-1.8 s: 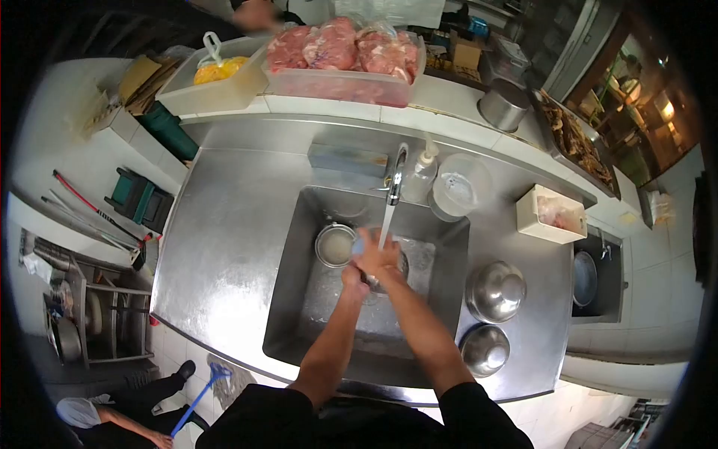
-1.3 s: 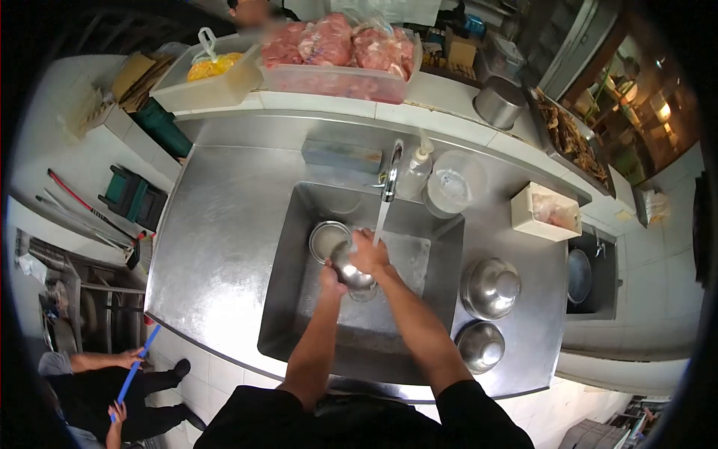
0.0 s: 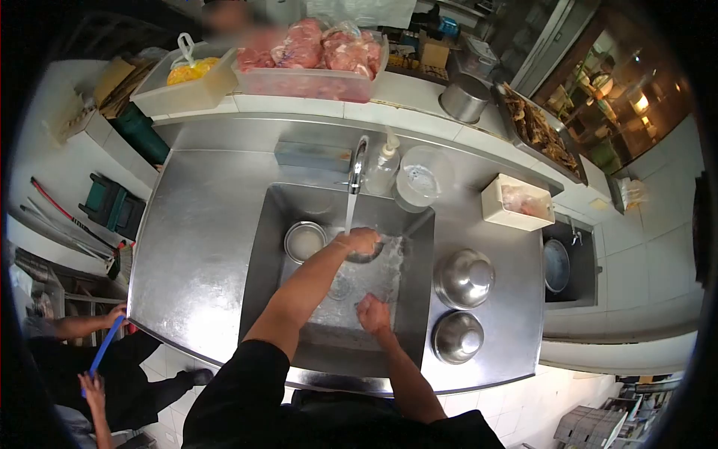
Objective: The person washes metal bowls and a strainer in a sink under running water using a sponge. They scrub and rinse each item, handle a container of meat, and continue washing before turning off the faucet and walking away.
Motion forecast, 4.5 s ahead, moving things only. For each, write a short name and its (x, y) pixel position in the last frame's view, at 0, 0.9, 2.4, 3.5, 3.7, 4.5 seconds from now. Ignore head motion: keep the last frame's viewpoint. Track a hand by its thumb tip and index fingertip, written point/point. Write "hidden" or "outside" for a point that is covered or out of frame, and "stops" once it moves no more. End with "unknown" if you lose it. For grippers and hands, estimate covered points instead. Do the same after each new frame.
blue sponge: (363, 305) hidden (395, 349) stops
steel mixing bowl: (362, 247) (332, 311) (467, 278) stops
small steel bowl: (305, 242) (305, 242) (305, 242) (330, 258) (337, 265) (366, 232)
left hand: (371, 252)/(378, 240) (343, 288)/(350, 290) (286, 267)/(287, 269) (348, 265)/(343, 251) (316, 255)/(309, 247) (359, 232)/(360, 230)
right hand: (363, 305)/(367, 302) (375, 355)/(377, 347) (384, 365)/(390, 349) stops

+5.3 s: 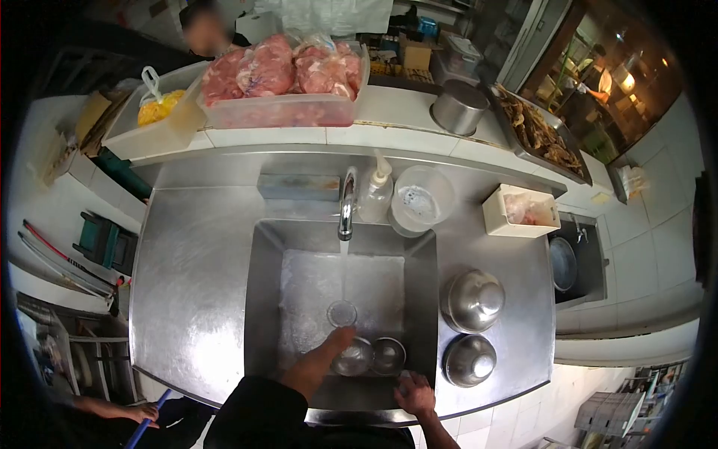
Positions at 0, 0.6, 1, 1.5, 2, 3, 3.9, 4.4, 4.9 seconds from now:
steel mixing bowl: (352, 357) (346, 359) (347, 359) (347, 359) (346, 357) (350, 358) (345, 319) (343, 293) (343, 298)
left hand: (352, 337)/(358, 328) (345, 348)/(347, 342) (345, 351)/(348, 343) (345, 347)/(345, 343) (336, 342)/(337, 337) (354, 345)/(355, 340) (350, 319)/(353, 311) (360, 285)/(361, 282) (353, 288)/(354, 284)
right hand: (396, 391)/(401, 380) (396, 391)/(401, 379) (397, 390)/(401, 379) (396, 390)/(402, 378) (398, 390)/(403, 379) (396, 388)/(402, 376) (397, 388)/(402, 377) (396, 386)/(402, 374) (360, 297)/(360, 286)

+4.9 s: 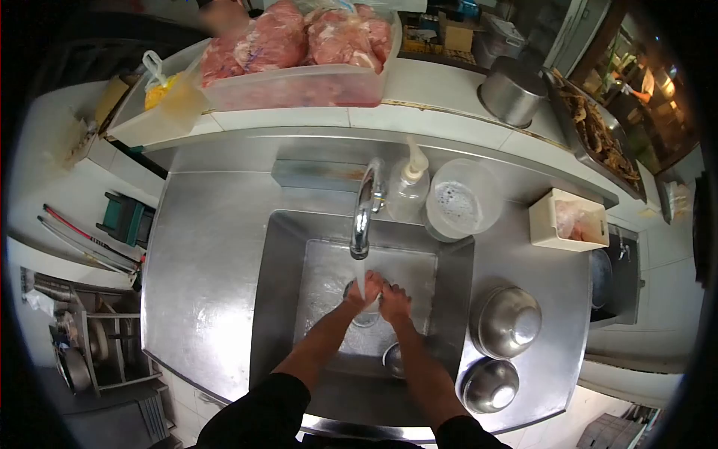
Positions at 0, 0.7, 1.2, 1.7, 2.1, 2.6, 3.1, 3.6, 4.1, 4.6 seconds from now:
steel mixing bowl: (365, 299) (362, 299) (362, 299) (365, 311) (366, 311) (369, 314) (367, 316) (365, 322) (365, 315) (364, 315)
left hand: (377, 289)/(379, 284) (377, 293)/(379, 288) (378, 293)/(379, 289) (367, 298)/(368, 295) (367, 303)/(372, 297) (364, 304)/(367, 298) (360, 308)/(365, 302) (356, 317)/(360, 312) (358, 307)/(362, 304) (358, 306)/(360, 303)
right hand: (383, 299)/(385, 287) (382, 294)/(385, 290) (382, 292)/(386, 292) (376, 302)/(380, 298) (377, 304)/(381, 304) (377, 305)/(379, 306) (375, 306)/(376, 307) (372, 317)/(374, 314) (373, 304)/(374, 304) (373, 309)/(373, 307)

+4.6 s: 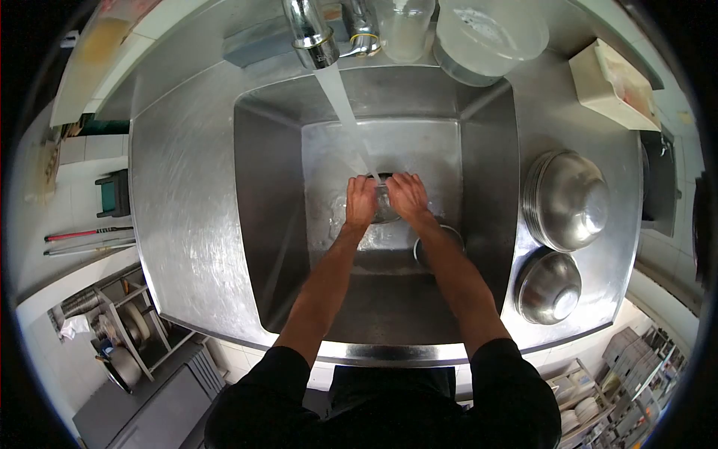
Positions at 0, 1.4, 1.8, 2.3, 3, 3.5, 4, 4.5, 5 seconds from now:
blue sponge: hidden (420, 191) (443, 198) (376, 208) (371, 157) (389, 158) (451, 181) (415, 188) (363, 137)
steel mixing bowl: (383, 200) (383, 203) (401, 167) (397, 185) (406, 163) (409, 193) (421, 158) (408, 141) (417, 155)
left hand: (373, 189)/(375, 185) (382, 192)/(388, 184) (402, 166)/(411, 159) (361, 177)/(364, 162) (357, 159)/(358, 146) (383, 168)/(394, 156) (382, 156)/(376, 129) (390, 136)/(381, 117) (370, 158)/(380, 149)
right hand: (393, 190)/(393, 188) (413, 191)/(418, 179) (478, 180)/(457, 177) (383, 220)/(370, 196) (378, 164)/(382, 151) (401, 158)/(384, 133) (447, 175)/(454, 161) (417, 175)/(418, 174) (365, 143)/(369, 110)

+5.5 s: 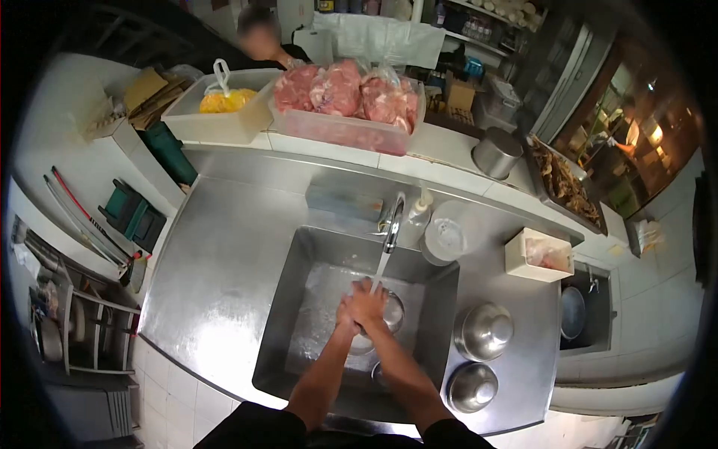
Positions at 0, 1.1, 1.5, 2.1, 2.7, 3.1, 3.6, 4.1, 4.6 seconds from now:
blue sponge: hidden hidden (386, 351) (388, 373) (381, 397) (378, 394) (390, 387) (384, 368) (379, 388)
steel mixing bowl: (383, 312) (367, 310) (374, 295) (361, 322) (486, 333) stops
steel mixing bowl: (358, 339) (358, 339) (358, 339) (358, 339) (358, 339) (358, 339) (358, 339) (392, 292) (367, 327)
left hand: (345, 293)/(359, 291) (346, 291)/(357, 291) (382, 321)/(387, 315) (375, 311)/(375, 309) (504, 314)/(502, 303) (435, 304)/(425, 301) (347, 332)/(336, 331) (395, 289)/(402, 286) (345, 324)/(345, 319)
right hand: (364, 295)/(371, 279) (356, 307)/(357, 293) (387, 354)/(386, 347) (386, 383)/(385, 378) (381, 404)/(380, 392) (374, 399)/(379, 386) (391, 375)/(388, 372) (383, 357)/(383, 351) (375, 378)/(375, 374)

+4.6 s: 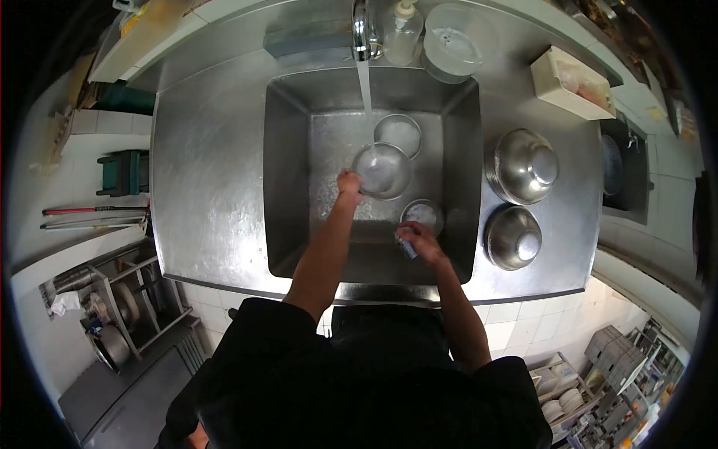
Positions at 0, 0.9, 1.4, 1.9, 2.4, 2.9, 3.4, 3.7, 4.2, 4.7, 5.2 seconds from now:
blue sponge: (406, 244) (431, 193) (400, 131) (380, 163) (428, 121) (422, 165) (444, 140) (370, 118) (364, 119) (351, 128) (406, 191)
steel mixing bowl: (381, 171) (400, 138) (414, 149) (393, 144) (402, 144) (410, 125) (401, 134) (388, 128) (383, 152) (365, 151) (381, 122)
left hand: (357, 173)/(355, 166) (394, 125)/(409, 114) (388, 132)/(393, 122) (371, 130)/(374, 117) (382, 136)/(392, 116) (380, 123)/(378, 109) (400, 155)/(403, 150) (352, 121)/(361, 121) (346, 133)/(350, 130) (333, 136)/(342, 134) (388, 153)/(397, 145)
right hand: (399, 232)/(400, 226) (420, 199)/(436, 189) (382, 150)/(391, 134) (380, 154)/(386, 148) (418, 125)/(421, 108) (429, 150)/(439, 140) (432, 122)/(435, 123) (364, 128)/(377, 97) (359, 120)/(373, 102) (356, 137)/(356, 119) (409, 193)/(405, 187)

